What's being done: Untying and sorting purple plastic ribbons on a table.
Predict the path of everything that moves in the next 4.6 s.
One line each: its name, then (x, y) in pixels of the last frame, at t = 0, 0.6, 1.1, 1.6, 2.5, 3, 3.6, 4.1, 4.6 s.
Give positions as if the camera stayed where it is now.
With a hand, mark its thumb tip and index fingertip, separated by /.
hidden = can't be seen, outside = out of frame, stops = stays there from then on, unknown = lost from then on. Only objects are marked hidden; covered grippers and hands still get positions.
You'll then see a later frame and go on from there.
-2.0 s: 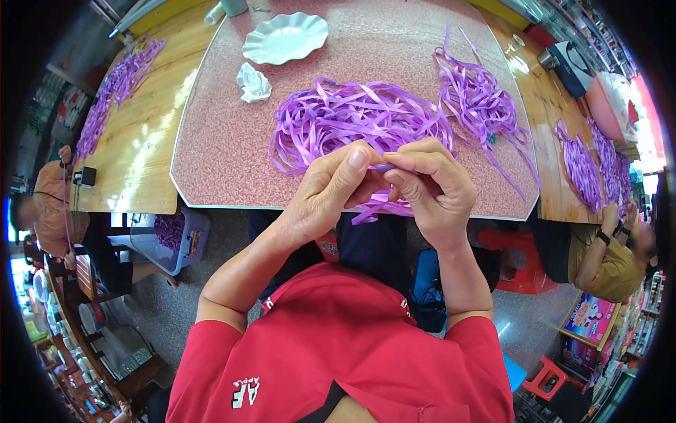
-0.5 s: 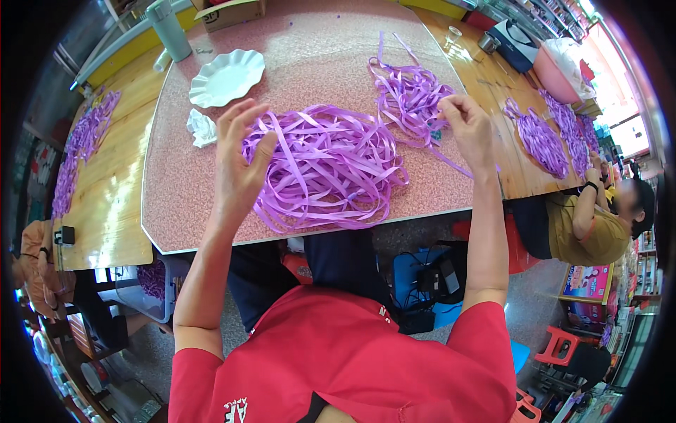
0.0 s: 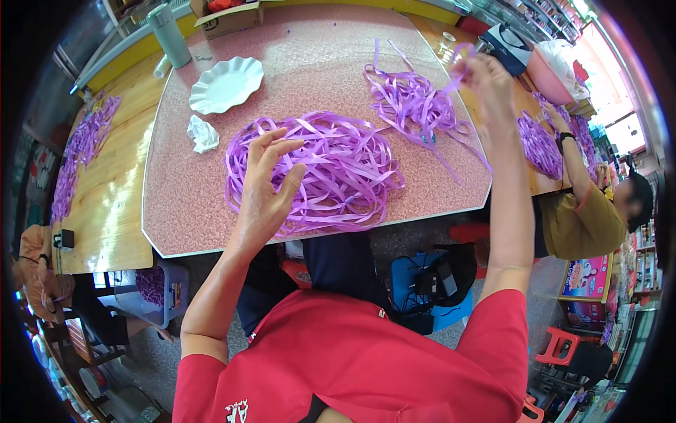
purple ribbon: (456, 78) (364, 162) (335, 174) (310, 170) (337, 151) (305, 169) (302, 181) (304, 180) (300, 176)
left hand: (302, 168)/(299, 144) (349, 184)/(342, 138) (288, 189)/(290, 194) (311, 174)/(313, 181) (247, 113)/(235, 100) (296, 163)/(304, 180) (298, 176)/(305, 186) (289, 198)/(286, 195) (296, 187)/(294, 184)
right hand: (466, 59)/(460, 60) (368, 161)/(364, 154) (392, 162)/(394, 159) (321, 188)/(311, 168) (345, 151)/(344, 145) (313, 173)/(307, 163) (316, 185)/(307, 176) (322, 171)/(313, 162) (308, 173)/(304, 178)

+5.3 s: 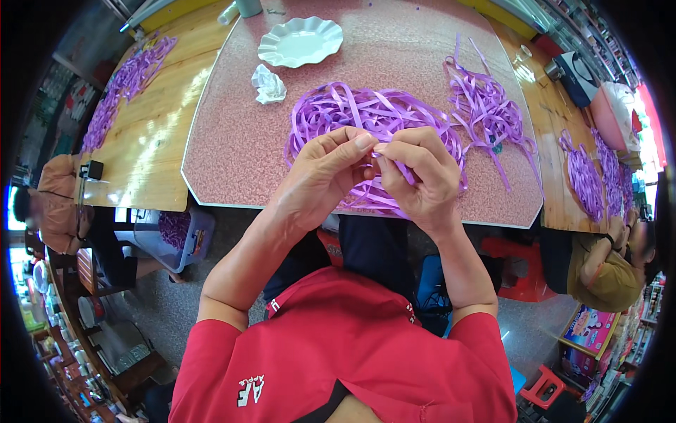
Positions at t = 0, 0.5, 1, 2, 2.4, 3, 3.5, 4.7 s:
purple ribbon: (391, 161) (377, 143) (375, 144) (380, 145) (380, 144) (375, 147) (376, 151) (390, 160)
small purple clasp piece: hidden hidden hidden (380, 144) (380, 143) (375, 146) (376, 151) (390, 159)
left hand: (358, 133)/(374, 139) (368, 149)/(369, 136) (370, 146)/(370, 144) (376, 150)/(368, 139) (371, 154)/(368, 143) (368, 149)/(365, 142) (369, 153)/(366, 147) (381, 164)/(378, 158)
right hand: (383, 155)/(385, 147) (383, 154)/(383, 147) (385, 145)/(387, 145) (387, 146)/(383, 151) (391, 150)/(387, 146) (386, 150)/(379, 149) (387, 159)/(386, 149) (401, 163)/(394, 158)

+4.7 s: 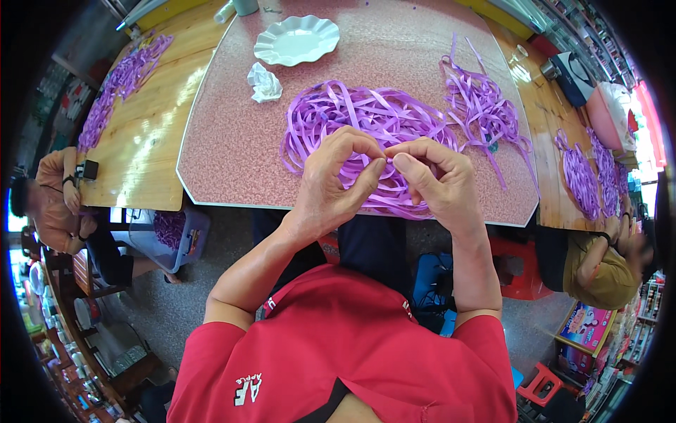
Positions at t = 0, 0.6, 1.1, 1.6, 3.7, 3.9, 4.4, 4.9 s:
purple ribbon: (388, 159) (388, 164) (392, 167) (387, 175) (364, 166) (352, 156) (343, 162) (342, 157)
left hand: (378, 163)/(376, 157) (369, 166)/(369, 155) (398, 212)/(396, 171) (388, 183)/(377, 177) (356, 169)/(351, 168) (325, 157)/(324, 157) (334, 160)/(331, 169) (318, 134)/(330, 161)
right hand: (398, 162)/(392, 156) (405, 162)/(405, 163) (405, 162)/(403, 161) (396, 179)/(398, 171) (377, 168)/(377, 135) (385, 168)/(379, 154) (355, 171)/(353, 159) (355, 166)/(353, 157)

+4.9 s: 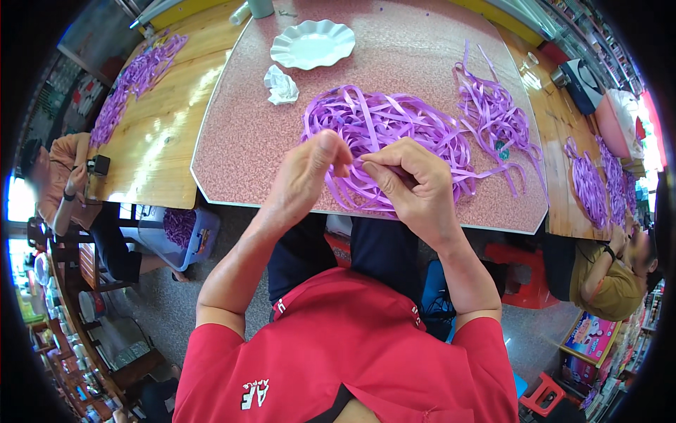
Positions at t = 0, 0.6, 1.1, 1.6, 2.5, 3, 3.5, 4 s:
purple ribbon: (359, 161) (371, 160) (377, 158) (374, 160) (370, 160) (377, 154) stops
left hand: (336, 137)/(346, 164) (366, 159)/(367, 167) (356, 168)/(352, 162) (368, 170)/(365, 165) (352, 142)/(367, 147) (369, 161)/(368, 151) (376, 163)/(370, 155) (372, 161)/(367, 150)
right hand: (371, 169)/(370, 160) (383, 168)/(380, 158) (391, 156)/(389, 148) (380, 158)/(375, 159) (380, 166)/(377, 161) (384, 162)/(384, 154) stops

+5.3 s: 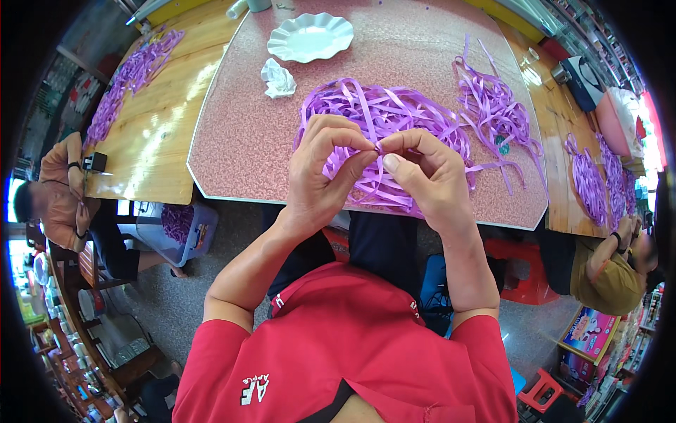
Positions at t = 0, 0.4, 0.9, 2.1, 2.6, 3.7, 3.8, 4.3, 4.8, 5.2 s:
purple ribbon: (379, 150) (381, 153) (390, 159) (354, 190) (375, 166) (409, 193) (423, 175) (494, 140) (454, 160) (392, 146)
left hand: (371, 156)/(364, 145) (377, 162)/(368, 151) (382, 166)/(374, 154) (349, 189)/(336, 190) (316, 165)/(315, 179) (398, 200)/(420, 175) (405, 185)/(425, 157) (415, 110)/(418, 62) (440, 162)/(463, 142) (272, 125)/(277, 127)
right hand: (389, 155)/(382, 149) (389, 164)/(391, 154) (396, 164)/(392, 155) (367, 197)/(371, 193) (433, 167)/(431, 151) (419, 205)/(417, 191) (432, 181)/(433, 167) (513, 115)/(509, 104) (456, 162)/(452, 155) (476, 179)/(472, 173)

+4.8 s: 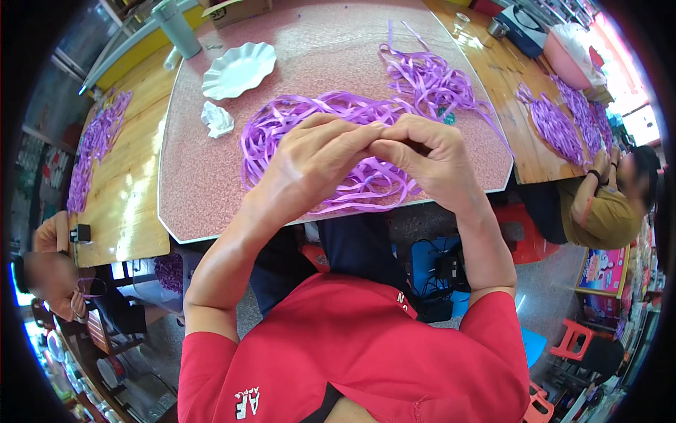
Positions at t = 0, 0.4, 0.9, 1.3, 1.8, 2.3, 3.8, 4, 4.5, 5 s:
purple ribbon: (375, 148) (318, 154) (320, 152) (326, 161) (356, 171) (402, 167) (365, 204) (357, 200) (353, 193) (350, 192)
small purple clasp piece: hidden hidden hidden hidden (429, 169) (418, 176) (389, 162) (362, 169) (355, 172) (348, 175)
small purple clasp piece: hidden hidden (153, 186) (170, 180) (170, 180) (170, 180) (307, 162) (325, 174) (333, 178) (333, 178)
left hand: (363, 154)/(376, 129) (210, 167)/(216, 167) (143, 185)/(150, 189) (150, 157)/(139, 141) (415, 201)/(423, 166) (376, 148)/(410, 141) (317, 169)/(328, 152) (334, 181)/(342, 159) (342, 186)/(344, 164) (342, 186)/(340, 172)
right hand: (376, 150)/(373, 144) (413, 159)/(408, 154) (475, 146)/(472, 151) (466, 142)/(459, 132) (427, 180)/(419, 157) (414, 184)/(417, 164) (383, 171)/(386, 143) (361, 179)/(365, 152) (358, 179)/(351, 162) (354, 182)/(352, 168)

